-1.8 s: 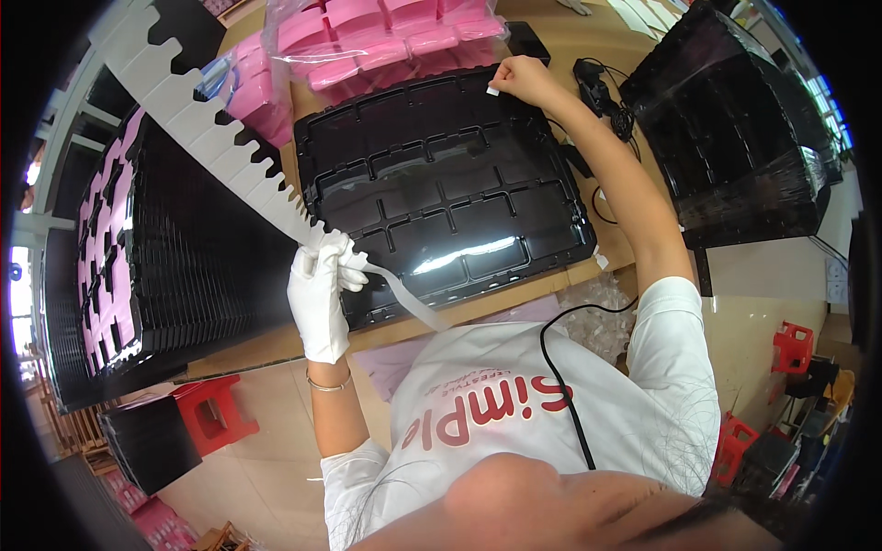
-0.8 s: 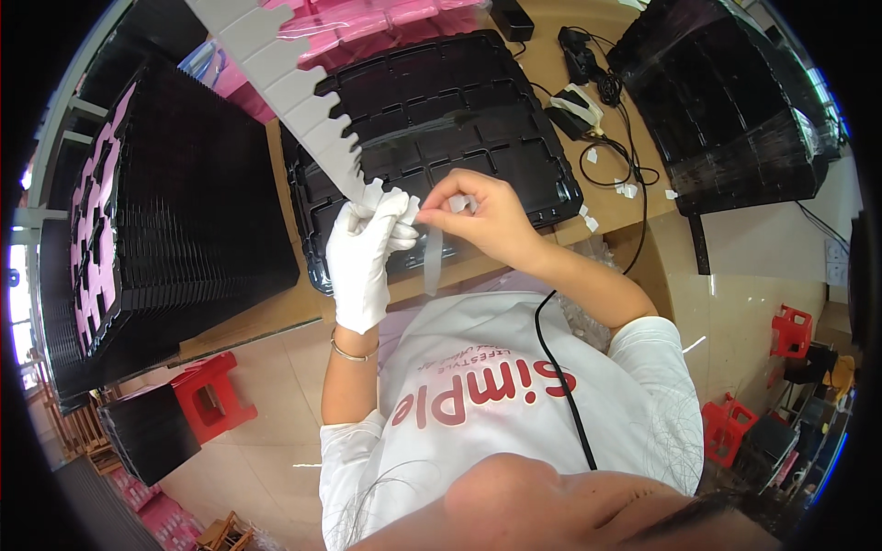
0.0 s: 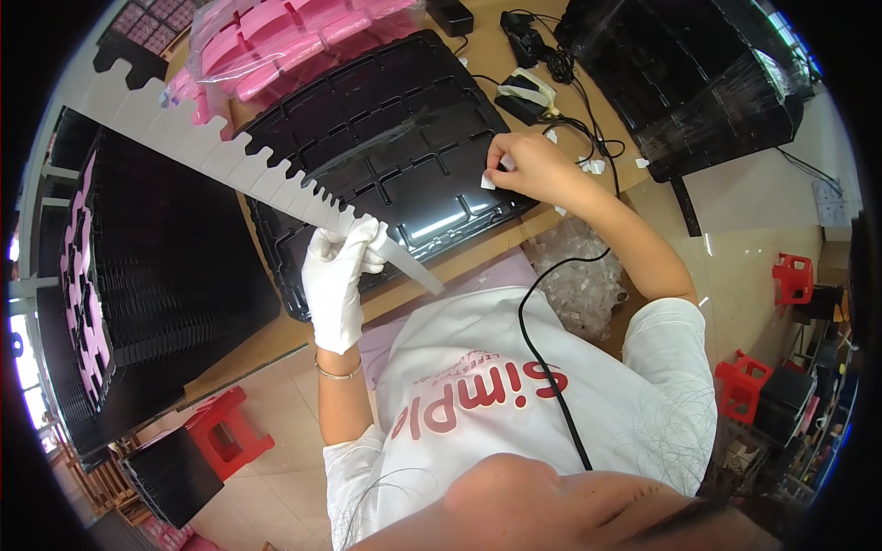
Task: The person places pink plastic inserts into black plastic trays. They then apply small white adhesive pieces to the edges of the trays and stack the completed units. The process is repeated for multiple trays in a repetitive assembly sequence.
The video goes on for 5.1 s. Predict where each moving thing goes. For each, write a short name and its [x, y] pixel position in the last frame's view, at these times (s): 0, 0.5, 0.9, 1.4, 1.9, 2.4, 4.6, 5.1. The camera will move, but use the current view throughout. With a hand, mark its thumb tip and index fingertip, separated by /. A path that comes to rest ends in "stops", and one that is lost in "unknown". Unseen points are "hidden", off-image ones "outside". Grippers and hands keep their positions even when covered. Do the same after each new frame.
long white strip of adhesive tabs: [255, 176] [247, 186] [197, 348] [184, 265] [201, 179] stops
pink slotted insert sheet: [296, 30] [296, 30] [296, 30] [296, 30] [285, 15] [269, 25] [374, 157] [372, 158]
small white adhesive tab: [488, 180] [526, 224] hidden hidden hidden hidden hidden hidden
left hand: [367, 222]/[362, 219] [364, 238]/[359, 241] [404, 331]/[406, 323] [406, 309]/[404, 303] [323, 370]/[327, 372] [203, 153]/[248, 128] [285, 154]/[280, 129] [304, 292]/[301, 279]
right hand: [489, 175]/[498, 166] [535, 219]/[541, 212] [626, 274]/[638, 266] outside outside outside [409, 82]/[406, 58] [525, 199]/[504, 180]

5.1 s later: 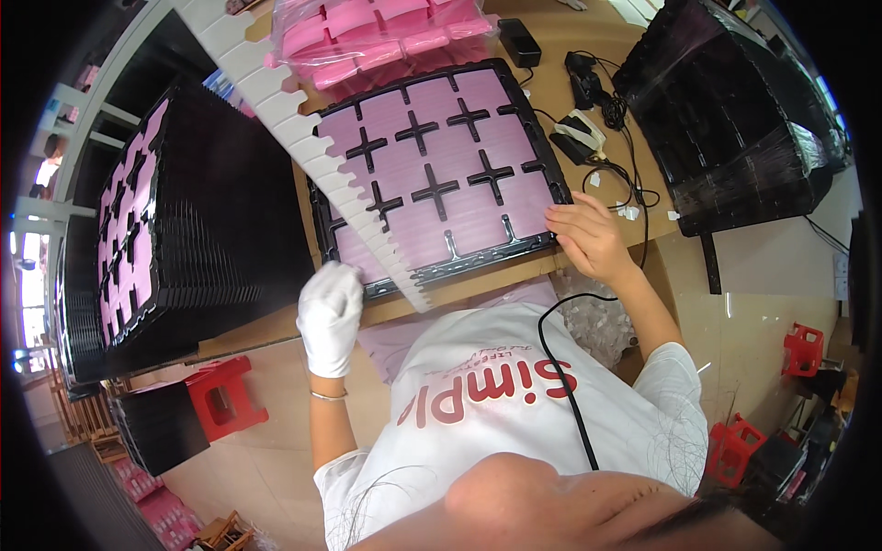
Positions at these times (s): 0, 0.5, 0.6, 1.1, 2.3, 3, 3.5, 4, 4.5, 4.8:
long white strip of adhesive tabs: [328, 172] [328, 172] [328, 172] [328, 172] [328, 172] [304, 210] [338, 193] [277, 210] [288, 202] [294, 213]
black plastic tray: [430, 168] [397, 153] [324, 153] [129, 214] [127, 238] stops
pink slotted insert sheet: [430, 168] [404, 145] [332, 145] [131, 212] [127, 238] stops
small white adhesive tab: hidden hidden hidden hidden hidden hidden [376, 282] [335, 132] [339, 140] [367, 190]
left hand: [345, 278]/[344, 266] [285, 234]/[266, 218] [189, 261]/[169, 225] [83, 327]/[80, 329] [385, 274]/[361, 243] [268, 253]/[322, 234] [308, 245]/[319, 244] [317, 258]/[328, 262] stops
right hand: [561, 231]/[545, 210] [585, 209]/[583, 154] [603, 213]/[600, 154] [555, 198]/[544, 163] [441, 234]/[430, 216] [377, 280]/[375, 269] [386, 284]/[385, 275] [339, 128]/[343, 123] [340, 140]/[343, 133] [361, 171]/[353, 183]

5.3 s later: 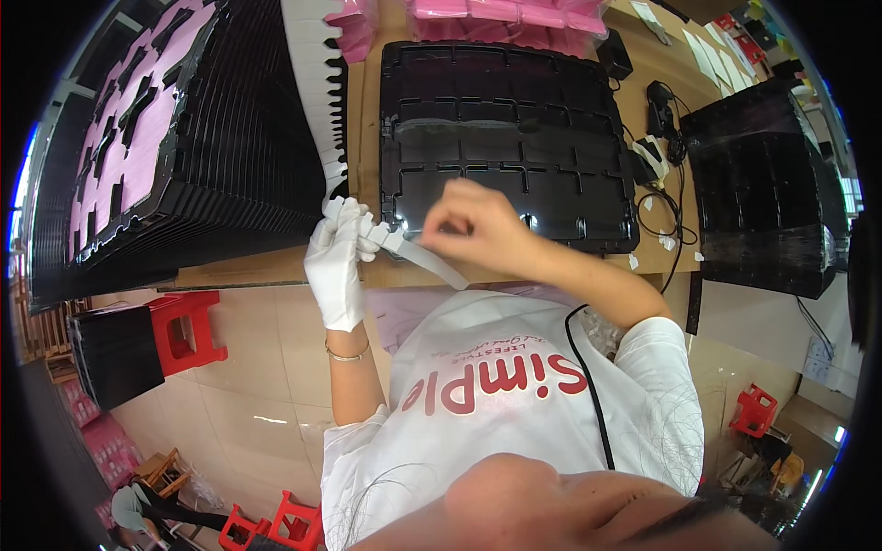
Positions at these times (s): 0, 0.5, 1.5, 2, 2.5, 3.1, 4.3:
long white strip of adhesive tabs: [331, 152] [331, 159] [331, 148] [406, 126] [399, 78] [400, 79] [527, 111]
small white adhesive tab: [412, 245] [423, 214] [434, 227] hidden hidden hidden hidden
small white adhesive tab: hidden hidden hidden [444, 250] [574, 79] [572, 88] hidden
left hand: [350, 206]/[360, 207] [363, 215]/[373, 219] [363, 213]/[373, 217] [399, 198]/[404, 194] [410, 195]/[413, 194] [411, 192]/[414, 193] [492, 198]/[492, 202]
right hand: [431, 241]/[435, 233] [428, 209]/[435, 203] [442, 225]/[444, 218] [463, 252]/[466, 246] [577, 77]/[581, 75] [572, 89]/[575, 89] [604, 214]/[613, 212]

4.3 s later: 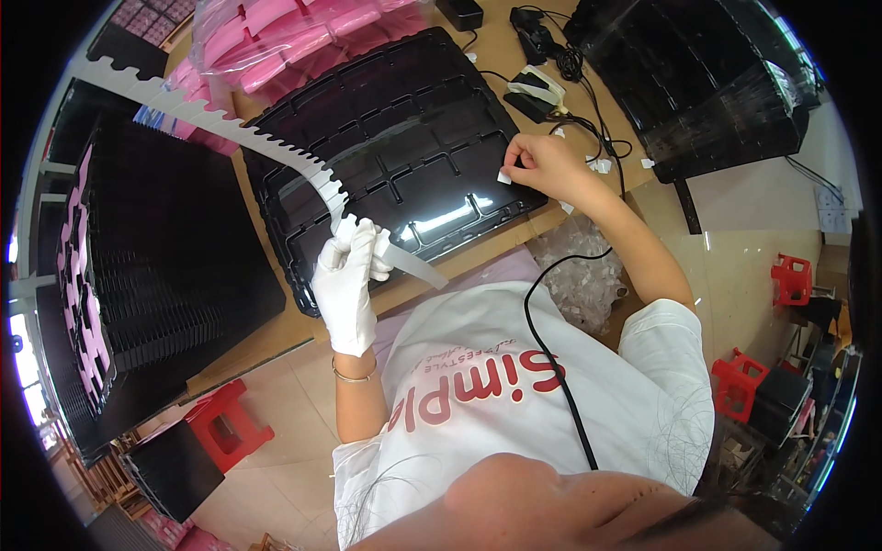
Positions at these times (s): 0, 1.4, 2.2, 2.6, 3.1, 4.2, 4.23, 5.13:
long white strip of adhesive tabs: [296, 161] [217, 189] stops
black plastic tray: [389, 163] [389, 163] [389, 163] [389, 163] [389, 163] [389, 163] [389, 163] [290, 155]
pink slotted insert sheet: [303, 25] [303, 25] [292, 32] [337, 78] [378, 151] [385, 164] [385, 164] [295, 149]
left hand: [363, 226]/[370, 228] [297, 311]/[311, 342] [185, 124]/[229, 104] [253, 160]/[256, 155] [310, 246]/[287, 244] [303, 185]/[286, 154] [302, 202]/[290, 169] [158, 284]/[140, 257]
right hand: [507, 173]/[517, 167] [438, 3]/outside [358, 10]/outside [457, 57]/[453, 50] [497, 145]/[502, 122] [448, 90]/[436, 67] [458, 100]/[442, 76] [580, 161]/[569, 93]

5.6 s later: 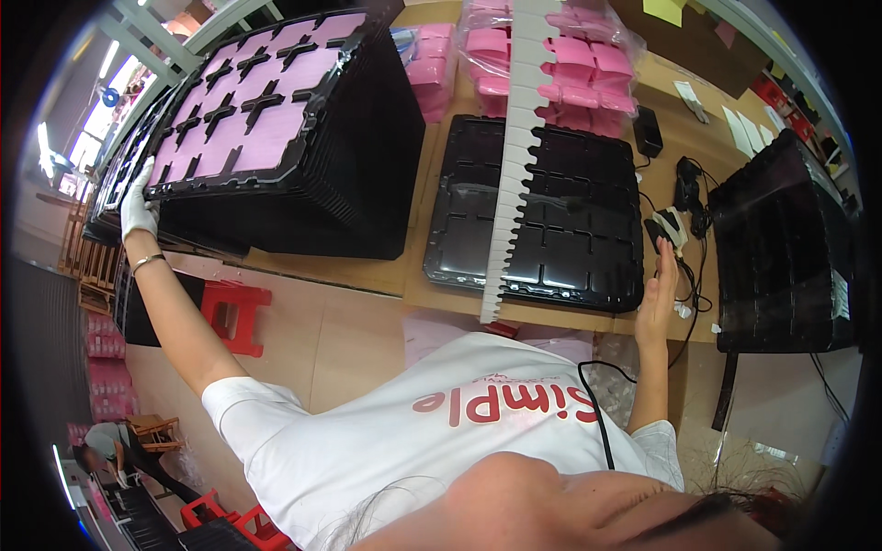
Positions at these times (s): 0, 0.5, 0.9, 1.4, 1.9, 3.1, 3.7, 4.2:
long white strip of adhesive tabs: [514, 172] [514, 172] [514, 172] [435, 179] [423, 167] [399, 167] [383, 181] [383, 190]
small white adhesive tab: hidden hidden hidden hidden [481, 271] [481, 140] hidden hidden
left hand: [145, 164]/[152, 163] [309, 135]/[316, 111] [319, 142]/[326, 116] [462, 214]/[468, 215] [452, 221]/[453, 219] [447, 232]/[449, 228] [429, 225]/[434, 227] [415, 244]/[415, 244]
right hand: [655, 276]/[663, 241] [630, 266]/[638, 221] [610, 259]/[613, 218] [505, 287]/[501, 265] [492, 278]/[495, 269] [484, 135]/[487, 132] [482, 251]/[480, 251] [466, 261]/[470, 255]

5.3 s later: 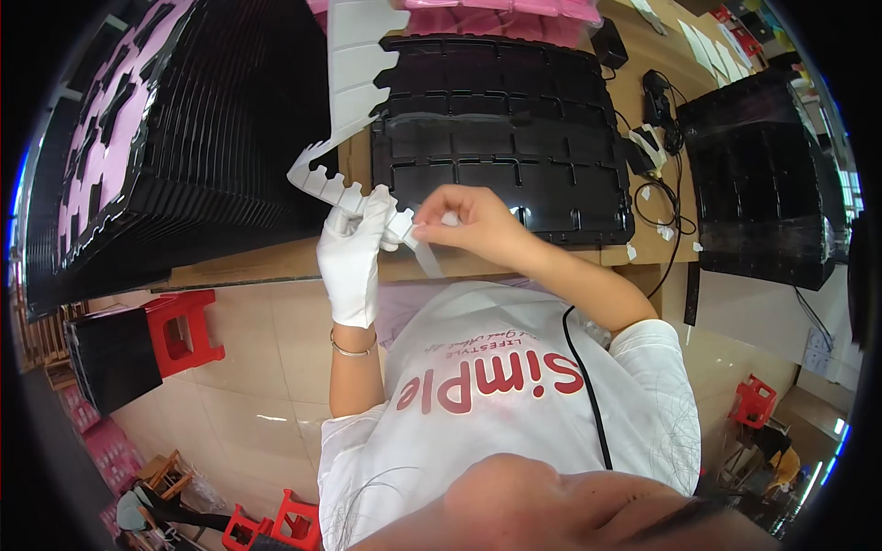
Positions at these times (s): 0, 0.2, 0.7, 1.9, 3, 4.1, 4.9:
long white strip of adhesive tabs: [306, 158] [317, 139] [309, 86] [347, 80] [404, 66] [438, 58] [438, 58]
small white adhesive tab: [412, 233] [432, 243] [565, 73] [572, 166] hidden hidden hidden
left hand: [377, 198]/[372, 188] [395, 185]/[386, 173] [415, 183]/[412, 181] [452, 191]/[448, 182] [490, 205]/[487, 194] [447, 75]/[437, 88] outside
right hand: [423, 228]/[423, 224] [453, 240]/[458, 234] [566, 70]/[575, 67] [574, 150]/[559, 149] [596, 207]/[600, 204] [578, 1]/outside outside

